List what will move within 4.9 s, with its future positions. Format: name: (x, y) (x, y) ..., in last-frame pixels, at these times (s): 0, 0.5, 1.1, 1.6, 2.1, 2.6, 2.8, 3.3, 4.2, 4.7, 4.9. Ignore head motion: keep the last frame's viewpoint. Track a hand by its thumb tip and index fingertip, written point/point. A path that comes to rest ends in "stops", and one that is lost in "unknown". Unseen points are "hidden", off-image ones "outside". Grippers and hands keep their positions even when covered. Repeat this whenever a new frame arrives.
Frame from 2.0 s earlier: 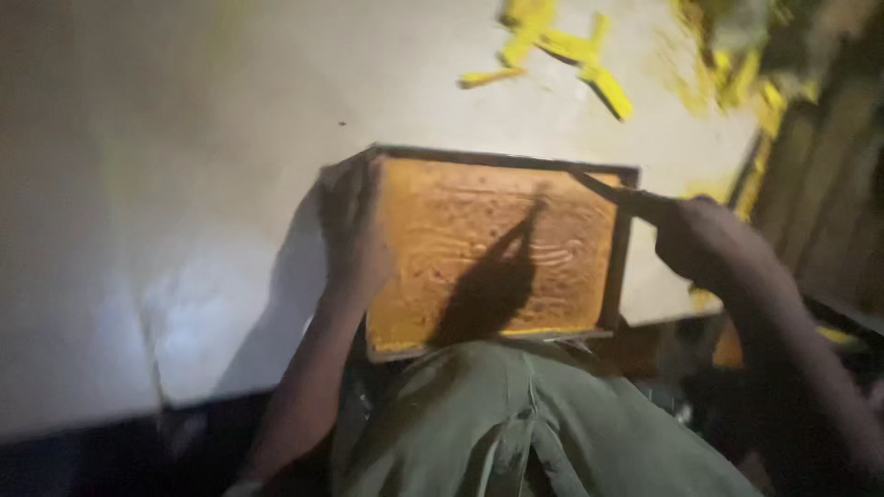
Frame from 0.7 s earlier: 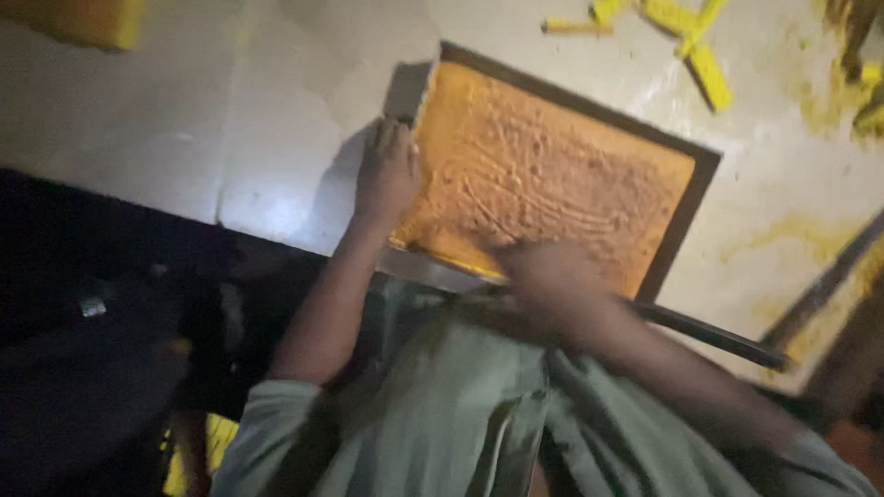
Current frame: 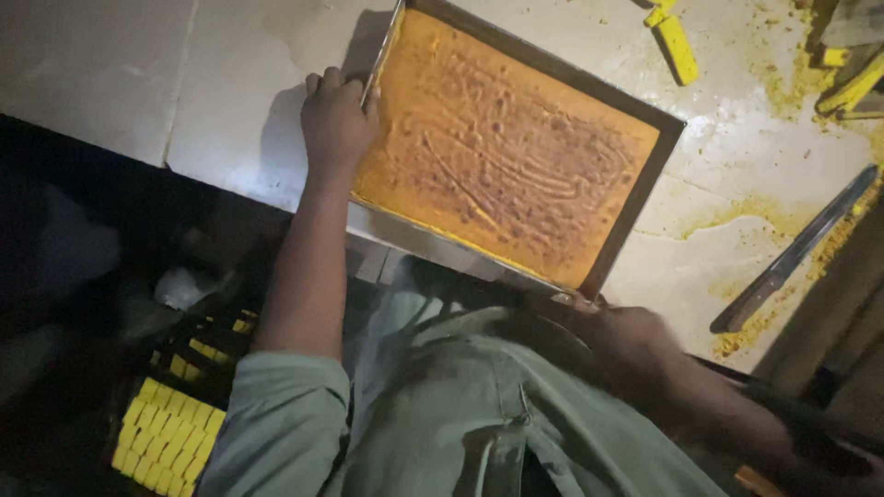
rectangular metal baking tray: (506, 149) (520, 166) (507, 153) (512, 168) (495, 185) (482, 201) (485, 199) (443, 192) (486, 139) (478, 130) (482, 121)
golden sheet cake: (507, 149) (520, 173) (531, 183) (526, 188) (490, 188) (478, 205) (478, 203) (446, 191) hidden hidden hidden
thin metal spatula knife: (583, 300) (513, 224) (408, 138) (389, 250) (716, 114) outside outside (843, 261) stops
bunch of yellow cake trimmings: (670, 30) (670, 30) (670, 30) (670, 30) (670, 30) outside outside hidden hidden hidden hidden
left hand: (378, 95)/(362, 97) (388, 149)/(373, 129) (419, 53)/(406, 52) (419, 57)/(414, 45) (389, 73)/(373, 44) (364, 85)/(365, 59) (364, 83)/(366, 58) (350, 74)/(340, 65) (282, 161)/(287, 137) (326, 64)/(314, 18) (327, 60)/(332, 41)
right hand: (573, 340)/(572, 317) (510, 261)/(516, 231) (394, 139)/(404, 103) (386, 272)/(399, 237) (727, 139)/(735, 104) outside outside (779, 212)/(811, 197) (625, 270)/(640, 247) (589, 194)/(617, 174) (598, 189)/(629, 160)

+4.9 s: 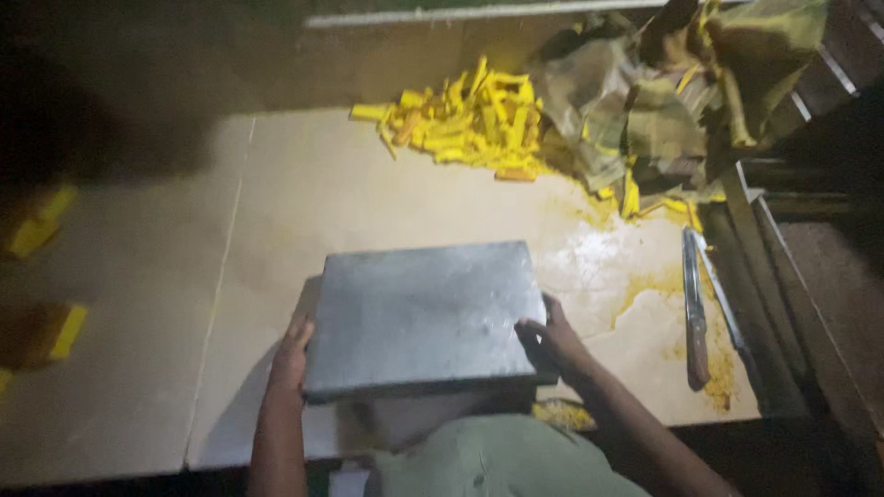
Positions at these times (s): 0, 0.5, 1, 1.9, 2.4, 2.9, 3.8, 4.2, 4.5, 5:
rectangular metal baking tray: (425, 318) (442, 327) (444, 287) (859, 286) outside hidden hidden hidden hidden hidden
greasy newspaper sheet: hidden hidden hidden (441, 317) (441, 317) (441, 317) (453, 330) (466, 326) (502, 333) (597, 169)
left hand: (312, 324)/(313, 314) (333, 338)/(340, 333) (333, 321)/(328, 279) (682, 331)/(687, 287) (513, 365)/(511, 347) (409, 347)/(406, 330) (351, 291)/(351, 290) (447, 375)/(446, 369) (491, 384)/(491, 371) (344, 374)/(335, 358)
right hand: (524, 324)/(533, 297) (531, 333)/(540, 313) (557, 314)/(562, 303) outside (873, 254)/outside (689, 325)/(727, 303) (553, 333)/(568, 347) (501, 348)/(506, 307) (543, 336)/(530, 325) (642, 226)/(642, 223)

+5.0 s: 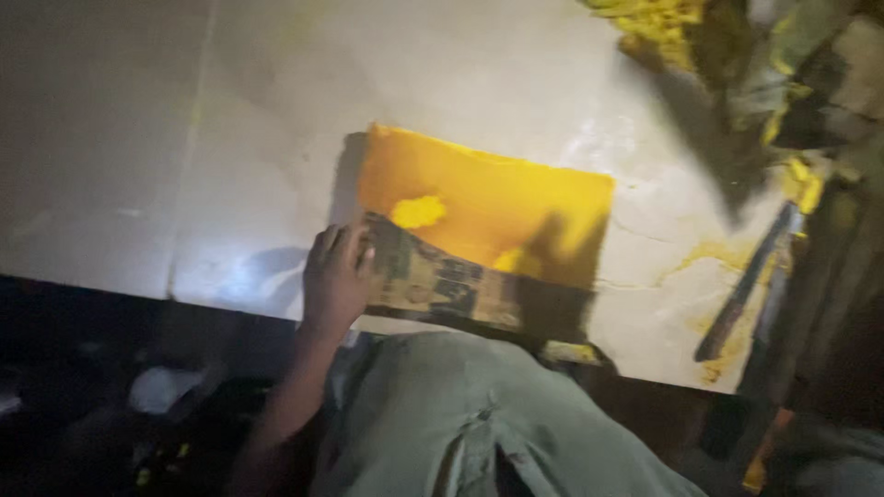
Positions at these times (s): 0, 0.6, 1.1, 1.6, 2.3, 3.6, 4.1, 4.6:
golden sheet cake: (481, 235) (481, 235) (481, 235) (481, 235) (481, 235) (481, 235) (481, 235) (462, 213)
greasy newspaper strip: (470, 287) (452, 285) (458, 288) (462, 285) (523, 330) (786, 176) stops
left hand: (371, 252)/(363, 231) (356, 211)/(349, 207) (400, 308)/(397, 300) (337, 268)/(332, 258) (440, 400)/(448, 380) (372, 411)/(375, 412) (390, 430)/(393, 428) (235, 282)/(266, 256)
right hand: (773, 181)/(770, 174) (585, 283)/(582, 298) (530, 271)/(546, 240) (500, 376)/(495, 352) (580, 307)/(561, 300) (594, 324)/(595, 321) (597, 246)/(609, 216) (578, 265)/(573, 263)

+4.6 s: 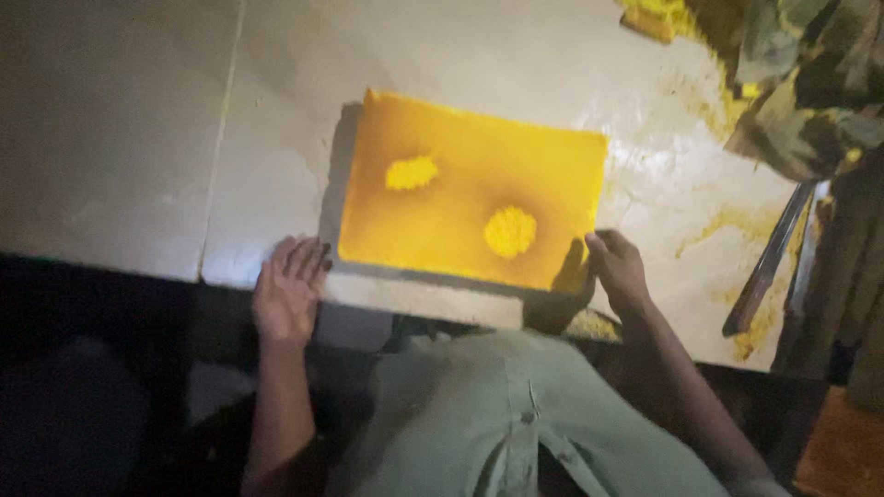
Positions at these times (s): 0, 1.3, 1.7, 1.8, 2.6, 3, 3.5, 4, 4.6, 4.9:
golden sheet cake: (474, 193) (491, 111) (491, 111) (491, 111) (481, 183) (470, 209) (478, 207) stops
long knife with wooden handle: (768, 260) (768, 260) (768, 260) (768, 260) (768, 260) (768, 260) (696, 284) (492, 178) (491, 176) (488, 192)
left hand: (262, 262)/(290, 240) (554, 259)/(532, 219) (505, 267)/(513, 239) (389, 231)/(385, 201) (436, 108)/(431, 79) (372, 217)/(353, 176) (354, 197)/(338, 152) (372, 222)/(366, 168) (427, 273)/(443, 220) (431, 275)/(453, 223)
right hand: (593, 240)/(588, 241) (616, 381)/(626, 368) (592, 293)/(599, 267) (602, 249)/(620, 226) (554, 145)/(568, 136) (698, 264)/(735, 248) (662, 323)/(680, 317) (467, 241)/(498, 210) (461, 225)/(492, 216) (460, 231)/(492, 219)

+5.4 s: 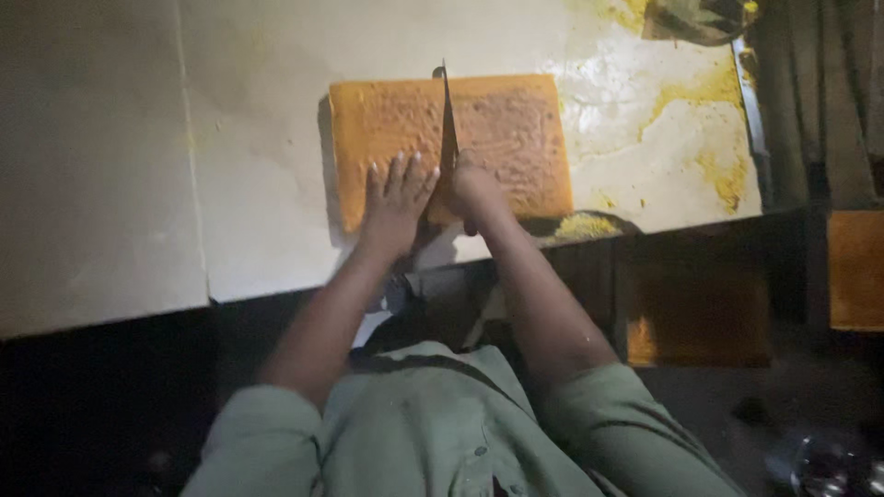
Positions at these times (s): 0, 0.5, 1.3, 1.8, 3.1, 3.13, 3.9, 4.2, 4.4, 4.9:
long knife with wooden handle: (456, 145) (473, 263) (398, 101) (395, 88) (503, 167) (506, 160) (509, 107) (514, 124) (520, 176) (527, 234)
left hand: (434, 210)/(439, 158) (446, 229)/(437, 167) (378, 249)/(358, 187) (385, 249)/(365, 184) (387, 248)/(360, 187) (387, 250)/(360, 188) (479, 224)/(466, 206) (493, 209)/(485, 165) (499, 217)/(504, 160) (502, 230)/(501, 165)
right hand: (447, 192)/(463, 175) (482, 292)/(487, 283) (393, 176)/(414, 152) (383, 151)/(400, 127) (500, 229)/(512, 202) (505, 217)/(516, 193) (493, 158)/(505, 140) (497, 186)/(506, 169) (513, 222)/(521, 198) (528, 266)/(537, 240)

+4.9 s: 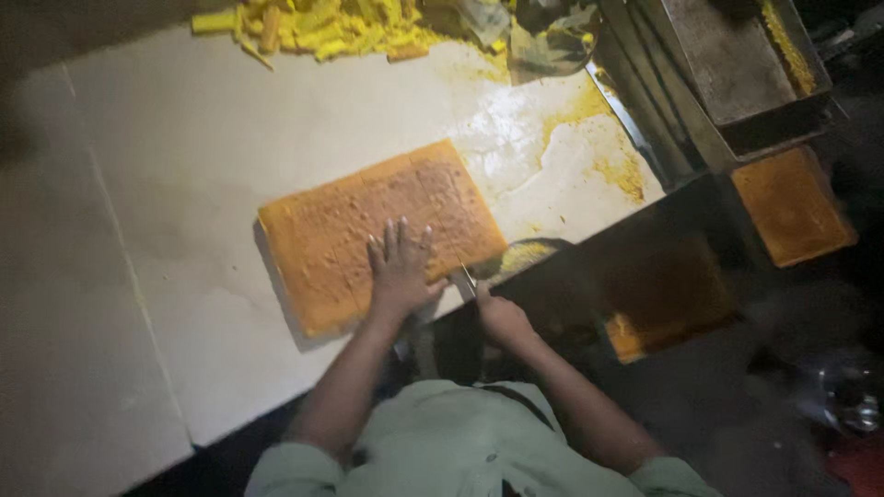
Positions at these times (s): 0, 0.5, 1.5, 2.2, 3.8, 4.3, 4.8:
golden sheet cake: (383, 236) (384, 244) (537, 138) stops
long knife with wooden handle: (470, 280) (544, 376) (411, 306) (375, 45) outside outside (594, 250)
narrow rectangular cake piece: hidden hidden hidden hidden (397, 251) (382, 259) (375, 268)
left hand: (445, 285)/(426, 229) (308, 286)/(286, 255) (305, 345)/(273, 337) (261, 201)/(221, 176) (415, 270)/(417, 237) (425, 273)/(425, 244) (414, 278)/(402, 230)
right hand: (482, 309)/(482, 282) (541, 415)/(551, 395) (442, 295)/(426, 283) (396, 83)/(406, 86) outside (812, 488)/(798, 484) (593, 286)/(588, 283)

